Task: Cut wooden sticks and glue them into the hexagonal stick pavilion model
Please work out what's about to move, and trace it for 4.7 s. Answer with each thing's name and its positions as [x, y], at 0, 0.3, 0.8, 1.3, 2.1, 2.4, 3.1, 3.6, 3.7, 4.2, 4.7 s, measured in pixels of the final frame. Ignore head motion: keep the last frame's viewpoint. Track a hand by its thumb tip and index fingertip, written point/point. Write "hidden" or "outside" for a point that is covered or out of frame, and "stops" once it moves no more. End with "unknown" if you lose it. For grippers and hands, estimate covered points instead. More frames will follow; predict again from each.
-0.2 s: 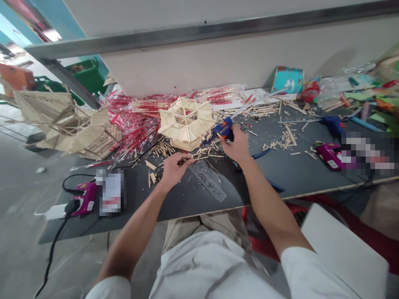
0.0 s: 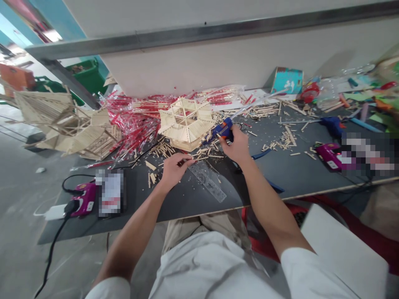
blue hot glue gun: [223, 129] [223, 130] [221, 131] [221, 131] [220, 131] [221, 132] [219, 131] [219, 132] [218, 132] [217, 134] [215, 134]
right hand: [222, 138]/[223, 130] [222, 139]/[224, 131] [220, 140]/[222, 134] [220, 140]/[222, 133] [220, 140]/[223, 135] [220, 140]/[223, 135] [219, 141]/[221, 136] [219, 141]/[221, 136] [219, 141]/[221, 137] [217, 143]/[219, 137] [217, 143]/[217, 138]

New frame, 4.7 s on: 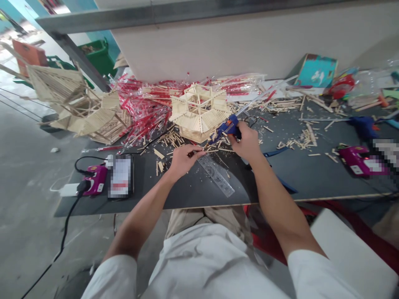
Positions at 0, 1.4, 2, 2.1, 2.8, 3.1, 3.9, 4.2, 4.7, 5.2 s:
short wooden stick: [204, 151] [199, 144] stops
left hand: [205, 153]/[203, 152] [197, 144]/[195, 145] stops
right hand: [230, 136]/[231, 130] [224, 137]/[234, 129] [220, 139]/[226, 132] [219, 139]/[225, 132] [222, 139]/[225, 132] stops

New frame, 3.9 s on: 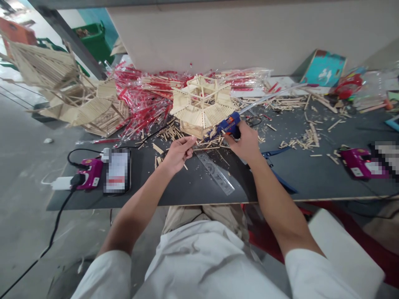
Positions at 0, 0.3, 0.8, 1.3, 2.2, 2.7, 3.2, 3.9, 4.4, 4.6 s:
blue hot glue gun: [230, 125] [230, 125] [230, 124] [232, 124] [274, 113] [265, 126] [262, 127] hidden hidden hidden
short wooden stick: [201, 140] [201, 140] [200, 140] [201, 140] [202, 146] [205, 148] [212, 116] [208, 101] stops
left hand: [197, 138]/[195, 142] [197, 138]/[195, 143] [196, 137]/[194, 142] [197, 138]/[195, 142] [202, 143]/[198, 149] [207, 149]/[202, 150] [214, 117]/[211, 117] [210, 106]/[209, 104] [211, 111]/[206, 104] [214, 113]/[205, 107]
right hand: [225, 135]/[229, 127] [225, 135]/[230, 126] [226, 134]/[230, 126] [225, 134]/[230, 127] [265, 125]/[273, 121] [263, 132]/[269, 132] [256, 131]/[270, 130] [207, 100]/[213, 97] [206, 101]/[218, 99] [207, 106]/[220, 101]

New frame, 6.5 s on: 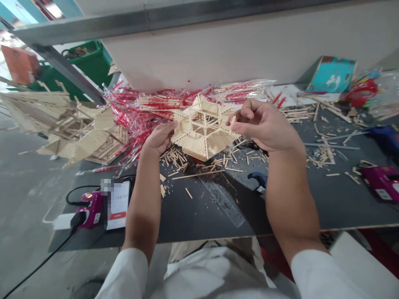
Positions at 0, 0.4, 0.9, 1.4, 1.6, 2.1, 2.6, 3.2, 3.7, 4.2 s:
short wooden stick: [233, 121] [235, 117] [233, 113] [226, 119] [223, 119] [221, 122] [221, 123] stops
left hand: [182, 123]/[180, 128] [187, 124]/[184, 119] [189, 137]/[184, 117] [185, 146]/[182, 119] [186, 146]/[182, 119] [185, 148]/[183, 119] stops
right hand: [229, 129]/[252, 120] [232, 124]/[252, 117] [229, 115]/[253, 113] [221, 120]/[245, 116] [216, 124]/[242, 119] [216, 127]/[242, 122] [215, 127]/[236, 126] [214, 126]/[235, 124] [213, 129]/[240, 126] [213, 127]/[237, 124]

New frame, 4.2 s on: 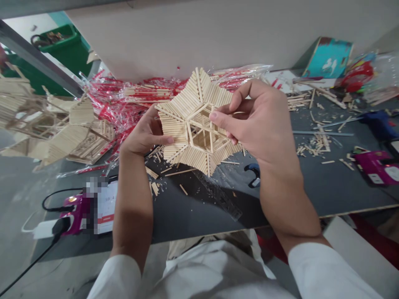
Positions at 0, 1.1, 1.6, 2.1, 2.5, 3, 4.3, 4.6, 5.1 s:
right hand: [204, 113]/[232, 109] [204, 114]/[230, 117] [201, 113]/[229, 117] [207, 112]/[230, 114] [211, 115]/[233, 114] [212, 114]/[234, 109] [212, 113]/[237, 112] [210, 113]/[237, 116] [217, 110]/[236, 106]

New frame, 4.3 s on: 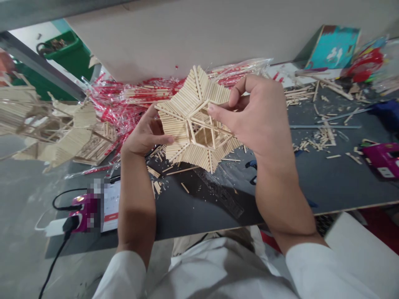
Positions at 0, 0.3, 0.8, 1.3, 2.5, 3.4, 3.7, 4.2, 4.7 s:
right hand: [208, 111]/[233, 108] [205, 111]/[232, 113] [212, 107]/[231, 103] [200, 116]/[220, 101] [191, 118]/[211, 102] [195, 129]/[208, 106] [202, 129]/[213, 104] [291, 48]/[271, 76] [215, 123]/[201, 123]

